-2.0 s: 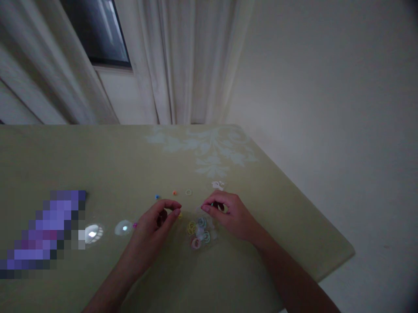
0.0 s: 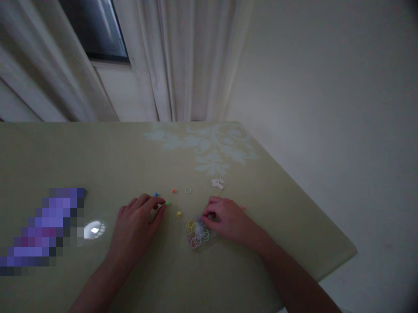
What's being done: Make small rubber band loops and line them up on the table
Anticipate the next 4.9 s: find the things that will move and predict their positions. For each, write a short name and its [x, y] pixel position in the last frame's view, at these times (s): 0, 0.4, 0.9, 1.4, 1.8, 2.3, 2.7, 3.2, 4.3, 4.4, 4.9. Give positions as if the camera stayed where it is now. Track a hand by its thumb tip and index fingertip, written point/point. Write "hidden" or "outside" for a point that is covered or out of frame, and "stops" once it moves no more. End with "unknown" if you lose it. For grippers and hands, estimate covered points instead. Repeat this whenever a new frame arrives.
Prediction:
left hand: [163, 206]/[164, 205] [162, 206]/[164, 205] [162, 205]/[163, 199] [163, 206]/[167, 205] [162, 205]/[166, 206] [140, 205]/[144, 204] [148, 219]/[146, 223] [155, 214]/[160, 213] [153, 215]/[157, 220] [156, 211]/[160, 217] [190, 224]/[191, 231]
right hand: [203, 220]/[204, 222] [201, 219]/[206, 222] [205, 220]/[207, 223] [207, 233]/[209, 235] [207, 234]/[208, 235] [195, 246]/[200, 247] [195, 241]/[201, 241] [202, 211]/[206, 216] [197, 216]/[196, 218] [196, 215]/[195, 216] [196, 222]/[195, 221]

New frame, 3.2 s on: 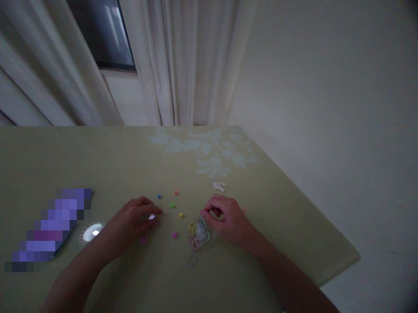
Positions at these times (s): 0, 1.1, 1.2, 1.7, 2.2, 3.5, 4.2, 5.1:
white rubber band: [191, 193] [191, 193] [191, 193] [191, 193] [191, 193] [191, 193] [191, 191] [197, 198]
left hand: [158, 216]/[162, 215] [155, 217]/[159, 222] [159, 213]/[162, 218] [192, 225]/[193, 232] [194, 223]/[193, 232] [186, 229]/[185, 233] [189, 252]/[187, 251] [184, 249]/[188, 253]
right hand: [204, 213]/[207, 218] [198, 217]/[197, 220] [198, 217]/[196, 217] [197, 223]/[196, 222] [198, 223]/[196, 221] [204, 211]/[205, 213] [191, 191]/[191, 192] [199, 199]/[199, 199]

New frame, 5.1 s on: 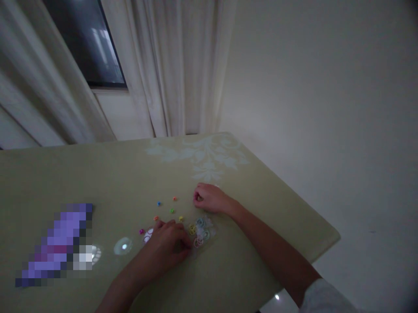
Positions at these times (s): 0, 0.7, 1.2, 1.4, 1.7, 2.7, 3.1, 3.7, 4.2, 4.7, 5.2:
left hand: [186, 251]/[190, 254] [179, 254]/[184, 256] [192, 227]/[190, 229] [172, 214]/[171, 215] [153, 214]/[151, 215] [159, 219]/[158, 227] [188, 223]/[191, 225] [143, 238]/[143, 243] [145, 227]/[147, 234] [141, 235]/[142, 241] [156, 226]/[153, 232]
right hand: [196, 203]/[196, 203] [204, 233]/[204, 232] [201, 232]/[201, 228] [207, 225]/[207, 225] [201, 235]/[201, 234] [203, 209]/[206, 213] [195, 230]/[195, 229] [200, 233]/[199, 234] [199, 228]/[200, 229] [219, 186]/[220, 193] [215, 190]/[216, 197]

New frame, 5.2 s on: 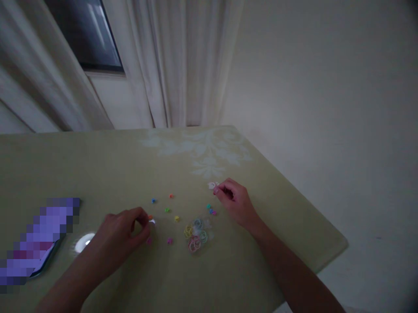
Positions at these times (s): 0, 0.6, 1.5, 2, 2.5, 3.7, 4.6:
orange rubber band: [240, 208] [240, 208] [240, 208] hidden hidden [228, 204] hidden
left hand: [150, 225]/[146, 231] [185, 225]/[184, 227] [190, 229]/[191, 232] [187, 233]/[192, 236] [197, 247]/[199, 246] [189, 247]/[192, 246] [191, 239]/[193, 243]
right hand: [215, 189]/[216, 196] [192, 227]/[191, 222] [196, 245]/[195, 244] [205, 217]/[204, 219] [212, 197]/[214, 204] [229, 209]/[228, 200] [224, 209]/[221, 202]

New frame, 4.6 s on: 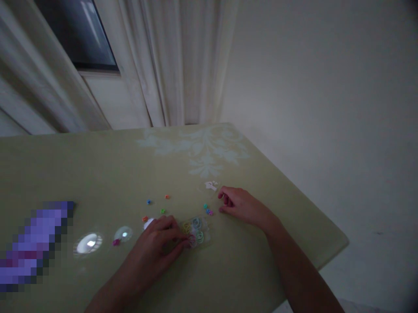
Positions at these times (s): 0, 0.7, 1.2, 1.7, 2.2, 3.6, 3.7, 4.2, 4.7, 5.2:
purple bead: hidden [166, 242] [166, 242] [166, 242] [166, 242] [166, 242] [166, 242] [172, 237] [178, 233] [185, 228]
dark orange bead: [146, 219] [146, 219] [146, 219] [155, 220] [164, 221] [191, 245] stops
teal bead: [205, 206] [205, 207] [206, 205] [204, 204] [205, 205] [205, 203] [206, 201] [205, 203] [206, 199] [207, 198]
left hand: [188, 240]/[190, 243] [164, 215]/[166, 213] [139, 228]/[138, 228] [161, 218]/[162, 217] [166, 221]/[168, 222] [160, 244]/[165, 230] [156, 250]/[166, 234] [169, 236]/[174, 243] [187, 228]/[195, 223] [165, 213]/[169, 205]
right hand: [222, 209]/[219, 201] [206, 213]/[203, 208] [207, 206]/[201, 205] [207, 205]/[201, 203] [205, 209]/[200, 203] [209, 204]/[203, 203] [209, 202]/[204, 201] [208, 203]/[202, 202] [207, 201]/[202, 199] [211, 200]/[205, 198]

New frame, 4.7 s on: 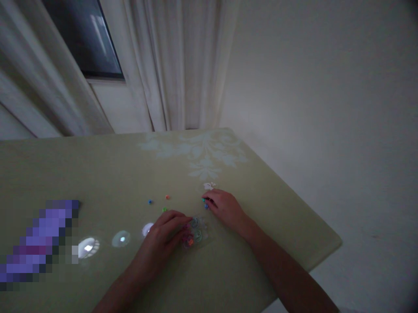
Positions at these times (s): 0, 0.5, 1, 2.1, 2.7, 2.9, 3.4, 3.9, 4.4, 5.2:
blue bead: [150, 202] [150, 202] [150, 202] [150, 202] [153, 201] [154, 201] [190, 233] hidden hidden hidden
yellow bead: [173, 218] [173, 218] [173, 218] [203, 233] [203, 231] [203, 231] [203, 231] [203, 231] [203, 231] hidden
teal bead: [204, 201] [206, 199] [196, 218] [200, 219] [200, 219] [200, 219] [200, 219] [200, 219] [200, 219] hidden
violet bead: hidden hidden hidden [208, 210] [204, 209] [199, 217] [199, 224] hidden hidden hidden
left hand: [186, 227]/[193, 223] [165, 213]/[169, 206] [166, 215]/[174, 212] [201, 236]/[209, 229] [148, 204]/[153, 195] [150, 206]/[157, 203] [188, 235]/[193, 236] [195, 249]/[197, 218] [171, 210]/[174, 193] [197, 238]/[204, 216]
right hand: [206, 202]/[201, 200] [209, 202]/[203, 199] [200, 221]/[193, 220] [207, 209]/[202, 208] [201, 211]/[196, 208] [197, 222]/[191, 217] [197, 225]/[190, 216] [208, 194]/[208, 187] [205, 197]/[208, 182] [204, 199]/[207, 183]

